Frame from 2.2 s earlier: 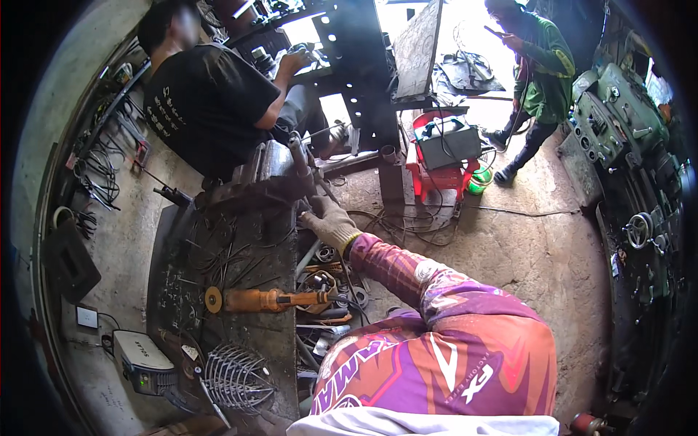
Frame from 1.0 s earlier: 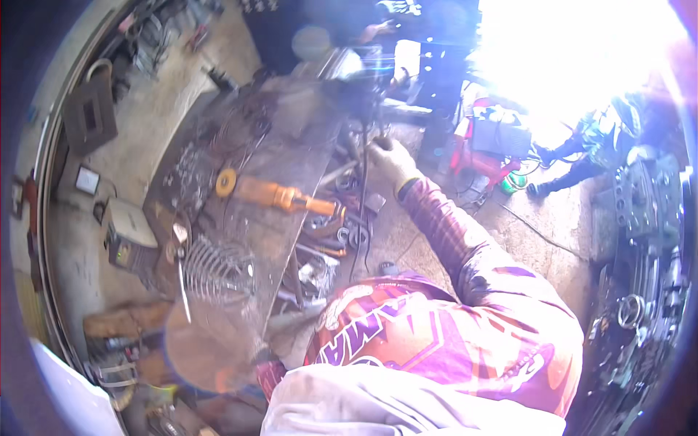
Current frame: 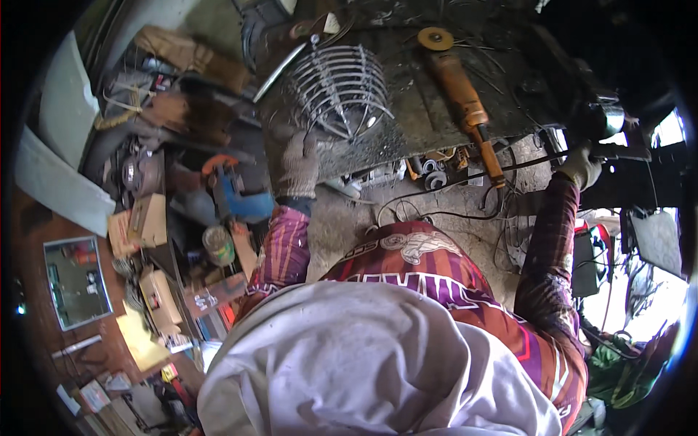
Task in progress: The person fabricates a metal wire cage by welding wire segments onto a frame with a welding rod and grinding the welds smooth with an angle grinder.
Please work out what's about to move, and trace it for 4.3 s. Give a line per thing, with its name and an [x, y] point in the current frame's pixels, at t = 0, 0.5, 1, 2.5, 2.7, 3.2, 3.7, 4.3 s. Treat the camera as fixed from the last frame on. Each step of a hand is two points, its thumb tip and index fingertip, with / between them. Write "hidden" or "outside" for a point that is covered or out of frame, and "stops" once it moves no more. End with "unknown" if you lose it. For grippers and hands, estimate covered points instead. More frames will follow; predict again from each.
welding electrode holder with rod: [619, 153] [622, 176] [646, 204] [500, 98] [507, 110] [510, 102] [479, 102] [470, 102]
right hand: [587, 138]/[592, 151] [595, 139]/[599, 158] [603, 196]/[607, 202] [521, 141]/[502, 130] [521, 149]/[508, 140] [513, 151]/[509, 146] [493, 133]/[485, 125] [484, 128]/[477, 115]

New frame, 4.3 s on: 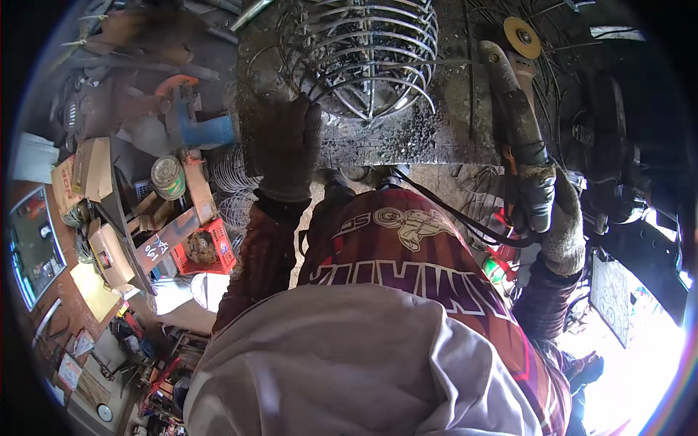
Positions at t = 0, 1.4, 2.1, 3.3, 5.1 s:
welding electrode holder with rod: [525, 131] [510, 126] [517, 121] [508, 120] [526, 128]
right hand: [534, 184]/[528, 153] [530, 167]/[518, 135] [533, 164]/[528, 126] [536, 165]/[530, 124] [527, 173]/[522, 130]

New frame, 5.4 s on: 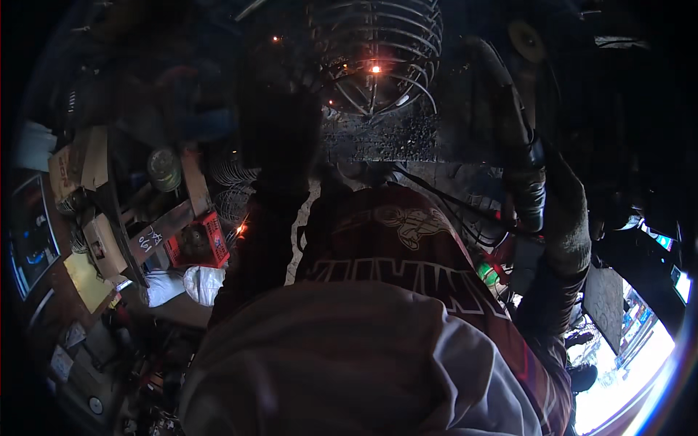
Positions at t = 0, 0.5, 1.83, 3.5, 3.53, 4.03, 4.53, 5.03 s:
welding electrode holder with rod: [516, 131] [508, 129] [513, 130] hidden hidden [544, 133] [538, 155] [604, 261]
curved wire segment: [375, 74] [374, 74] [373, 73] hidden hidden [399, 62] stops
right hand: [526, 172]/[523, 131] [528, 167]/[525, 130] [516, 163]/[513, 130] [533, 186]/[533, 148] [534, 186]/[534, 147] [546, 167]/[542, 136] [551, 200]/[554, 166] [568, 214]/[562, 183]

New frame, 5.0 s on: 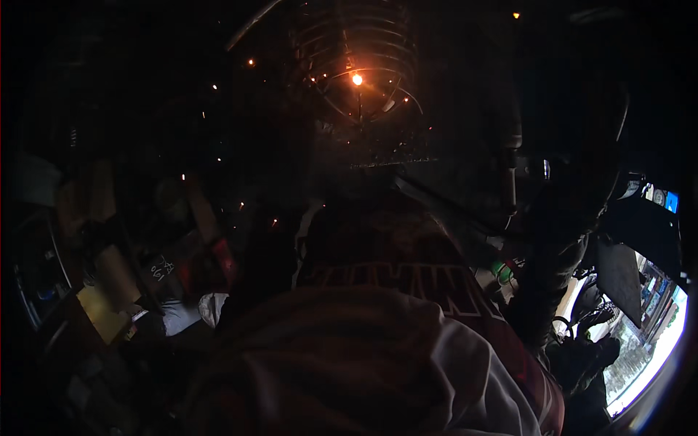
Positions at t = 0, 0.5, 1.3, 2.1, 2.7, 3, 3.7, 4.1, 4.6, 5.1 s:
welding electrode holder with rod: [565, 218] [618, 305] [612, 220] [603, 206] stops
curved wire segment: [359, 81] [323, 78] [340, 74] [351, 77] [353, 80] [355, 81] [357, 82] [356, 84] [353, 85] [348, 79]
left hand: [314, 117]/[298, 102] [295, 121]/[287, 109] [299, 116]/[286, 106] [302, 120]/[294, 106] [304, 124]/[297, 111] [300, 129]/[298, 113] [315, 124]/[312, 110] [310, 128]/[305, 115] [310, 118]/[307, 107] [298, 128]/[289, 119]
right hand: [528, 187]/[520, 159] [579, 310]/[579, 274] [622, 206]/[622, 204] [593, 199]/[606, 188] [412, 112]/[417, 103] [422, 122]/[427, 101] [419, 107]/[422, 99] [409, 103]/[412, 97] [406, 107]/[408, 104] [423, 115]/[423, 105]

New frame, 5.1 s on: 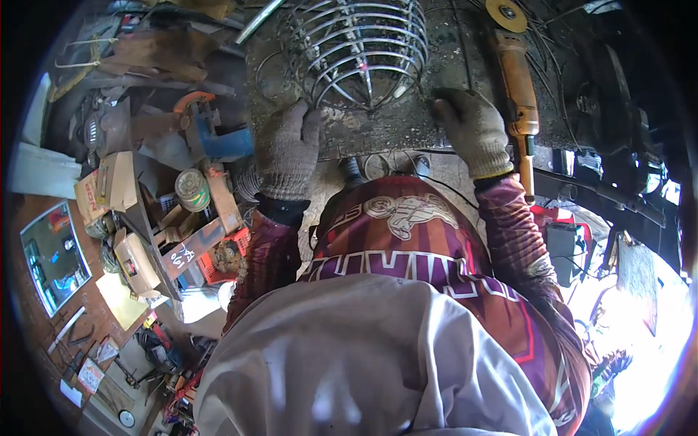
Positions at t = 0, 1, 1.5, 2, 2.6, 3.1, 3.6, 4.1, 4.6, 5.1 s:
left hand: [315, 115]/[307, 107] [324, 112]/[314, 114] [320, 113]/[308, 112] [304, 126]/[296, 112] [313, 125]/[304, 110] [328, 131]/[324, 110] [338, 132]/[323, 100] [340, 126]/[325, 95] [297, 107]/[292, 84] [292, 114]/[292, 94]
right hand: [440, 103]/[440, 94] [421, 95]/[424, 89] [414, 90]/[426, 83] [443, 113]/[447, 98] [440, 118]/[447, 100] [461, 116]/[469, 101] [466, 113]/[473, 101] stops

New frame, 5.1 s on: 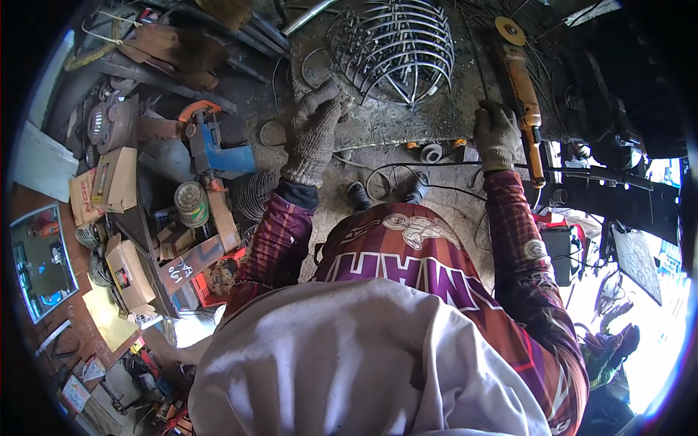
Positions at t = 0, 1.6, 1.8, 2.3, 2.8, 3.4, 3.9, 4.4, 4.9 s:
orange angle grinder: [522, 89] [522, 89] [522, 89] [522, 89] [522, 89] [522, 89] [520, 90] [524, 103] [475, 140]
left hand: [336, 103]/[334, 86] [359, 113]/[356, 94] [356, 112]/[355, 93] [347, 106]/[346, 87] [350, 106]/[348, 87] [346, 108]/[344, 85] [345, 108]/[343, 88] [383, 128]/[380, 106] [512, 194]/[503, 162]
right hand: [482, 111]/[484, 104] [480, 113]/[482, 106] [479, 112]/[482, 106] [480, 110]/[483, 105] [480, 111]/[482, 104] [520, 109]/[533, 103] [529, 143]/[523, 148] [510, 168]/[509, 169] [485, 240]/[506, 216]

